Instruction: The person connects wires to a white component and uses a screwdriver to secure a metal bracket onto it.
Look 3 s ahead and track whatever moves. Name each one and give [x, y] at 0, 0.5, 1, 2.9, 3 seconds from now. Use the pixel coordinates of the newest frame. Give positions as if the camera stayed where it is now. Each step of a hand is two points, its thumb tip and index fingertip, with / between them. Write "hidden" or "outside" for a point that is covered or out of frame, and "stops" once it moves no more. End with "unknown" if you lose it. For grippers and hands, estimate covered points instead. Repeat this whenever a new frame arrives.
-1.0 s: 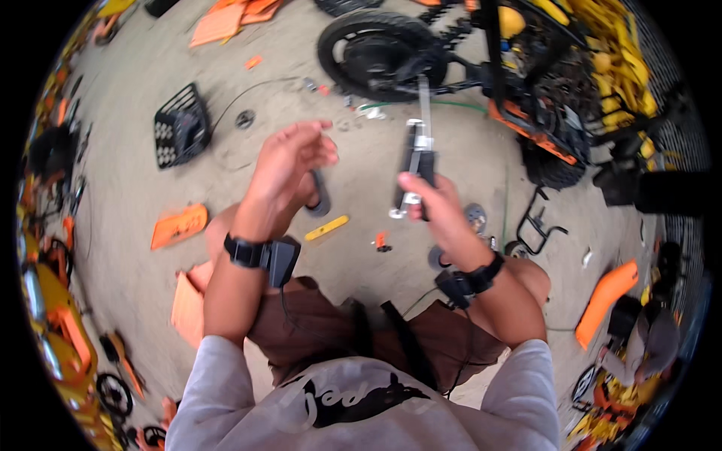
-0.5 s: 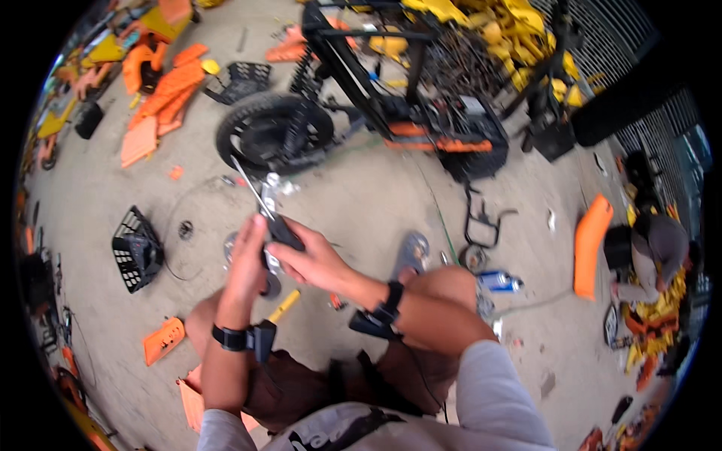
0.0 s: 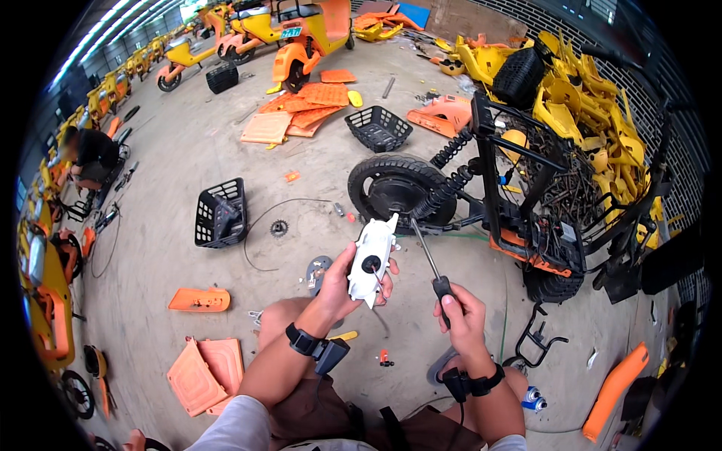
screwdriver with black and red handle: [438, 277] [422, 299] [436, 287] [425, 298] [425, 298]
left hand: [352, 241]/[394, 247] [378, 274]/[372, 251] [391, 266]/[382, 241] [368, 280]/[373, 252] [368, 281]/[374, 252]
right hand: [446, 297]/[436, 284] [433, 316]/[434, 302] [449, 309]/[452, 294] [443, 304]/[431, 305] [443, 303]/[431, 305]

